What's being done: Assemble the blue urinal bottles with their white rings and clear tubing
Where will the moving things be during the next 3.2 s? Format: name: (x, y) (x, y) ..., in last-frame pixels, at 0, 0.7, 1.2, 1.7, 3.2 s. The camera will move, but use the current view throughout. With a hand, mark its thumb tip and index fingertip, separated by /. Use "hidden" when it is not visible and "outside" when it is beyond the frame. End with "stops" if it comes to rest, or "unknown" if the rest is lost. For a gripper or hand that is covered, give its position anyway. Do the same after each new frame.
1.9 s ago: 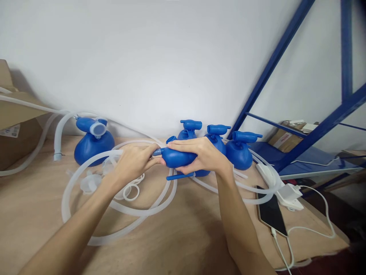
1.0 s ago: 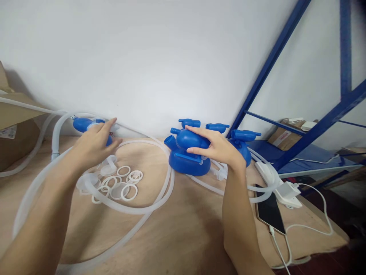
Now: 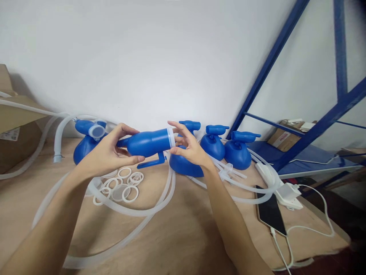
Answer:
blue funnel spout with handle: (148, 143) (138, 151) (130, 144) stops
translucent cap with tab: (171, 137) (161, 152) (158, 148) (150, 155) (146, 175)
left hand: (145, 155)/(136, 134) (140, 156)/(138, 143) (132, 147)/(126, 138) (136, 146)/(128, 141) (133, 149)/(127, 140)
right hand: (167, 151)/(165, 122) (156, 167)/(160, 143) (149, 158)/(156, 138) (141, 161)/(141, 158) (147, 151)/(154, 140)

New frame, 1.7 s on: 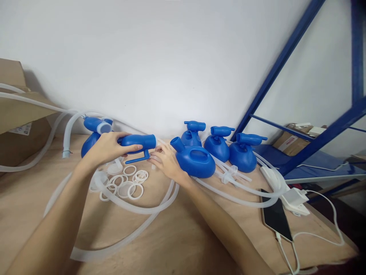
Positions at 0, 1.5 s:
translucent cap with tab: (156, 154) (152, 173)
right hand: (147, 159)/(147, 156) (153, 149)/(160, 139)

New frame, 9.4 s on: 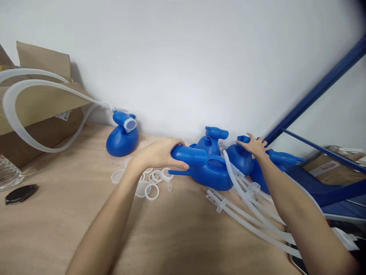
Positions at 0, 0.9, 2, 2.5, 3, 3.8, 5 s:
blue funnel spout with handle: (190, 156) (183, 144) (212, 144) (200, 139) stops
blue urinal bottle: (212, 172) (212, 172) (210, 171) (193, 160) (188, 159) (199, 163) (199, 163)
blue urinal bottle: (122, 141) (122, 141) (122, 141) (131, 143) (140, 145) (165, 162) (165, 162)
blue funnel spout with handle: (123, 119) (123, 119) (123, 119) (134, 121) (142, 123) (166, 137) (165, 138)
clear corrugated tube: (51, 84) (51, 84) (51, 84) (51, 84) (54, 90) (76, 106) (105, 126)
translucent cap with tab: (130, 125) (130, 125) (130, 125) (143, 125) (153, 126) (180, 139) (180, 139)
left hand: (190, 168)/(185, 149) (188, 154)/(181, 135) (218, 154)/(212, 148) unknown
right hand: (236, 139)/(247, 134) (190, 164)/(193, 138) (212, 155)/(214, 155) (197, 148)/(203, 154) (185, 149)/(191, 151) (170, 144)/(178, 133) (172, 146)/(177, 134)

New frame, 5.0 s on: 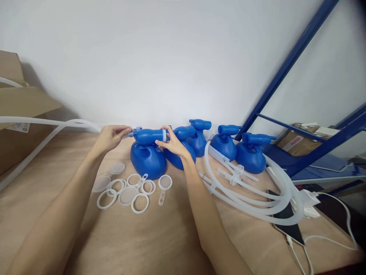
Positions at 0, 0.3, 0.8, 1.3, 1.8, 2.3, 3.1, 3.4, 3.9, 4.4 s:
clear corrugated tube: (49, 122) (65, 117) (67, 121) (58, 120) (59, 126) (40, 127) (84, 119) (87, 120) (82, 129) hidden
translucent cap with tab: (164, 135) (165, 136) (165, 136) (164, 135) hidden hidden hidden hidden (169, 135) (173, 136)
left hand: (132, 129)/(133, 131) (130, 131)/(135, 132) (132, 130)/(130, 132) (138, 136)/(136, 130) (145, 144)/(131, 144) (142, 143)/(125, 148) (134, 135)/(138, 139) (138, 131)/(140, 127) (135, 132)/(137, 131) unknown
right hand: (155, 142)/(161, 130) (154, 141)/(161, 131) (155, 142)/(160, 130) (155, 136)/(157, 132) (165, 128)/(160, 135) (164, 127)/(160, 133) (165, 128)/(160, 132) (165, 127)/(161, 132) (156, 131)/(169, 127) (159, 131)/(166, 126)

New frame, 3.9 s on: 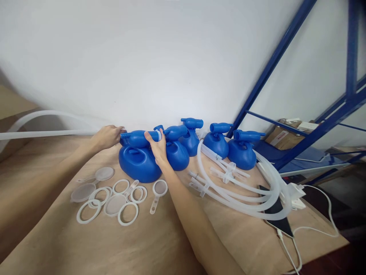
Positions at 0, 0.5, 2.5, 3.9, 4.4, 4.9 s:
clear corrugated tube: (49, 134) hidden (35, 260) stops
right hand: (145, 132)/(160, 127) (148, 132)/(156, 127) (154, 130)/(150, 129) (162, 128)/(155, 127) (144, 145)/(143, 140) (146, 140)/(144, 143)

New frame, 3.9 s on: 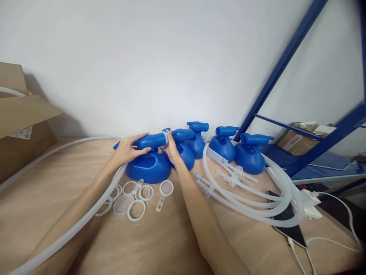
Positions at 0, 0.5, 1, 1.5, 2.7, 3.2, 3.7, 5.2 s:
blue funnel spout with handle: (150, 141) (146, 139) (146, 140) (145, 140) (139, 138) stops
translucent cap with tab: (166, 139) (164, 140) (161, 140) (161, 150) (152, 198) stops
left hand: (151, 147)/(147, 133) (147, 145)/(143, 131) (147, 145)/(143, 131) (147, 144)/(142, 131) (140, 142)/(136, 131) (139, 145)/(136, 132) stops
right hand: (168, 131)/(162, 130) (152, 146)/(151, 142) (154, 142)/(152, 145) (159, 147)/(159, 154) (153, 151)/(151, 139) (153, 133)/(153, 138) (155, 134)/(153, 139) (158, 131)/(159, 135)

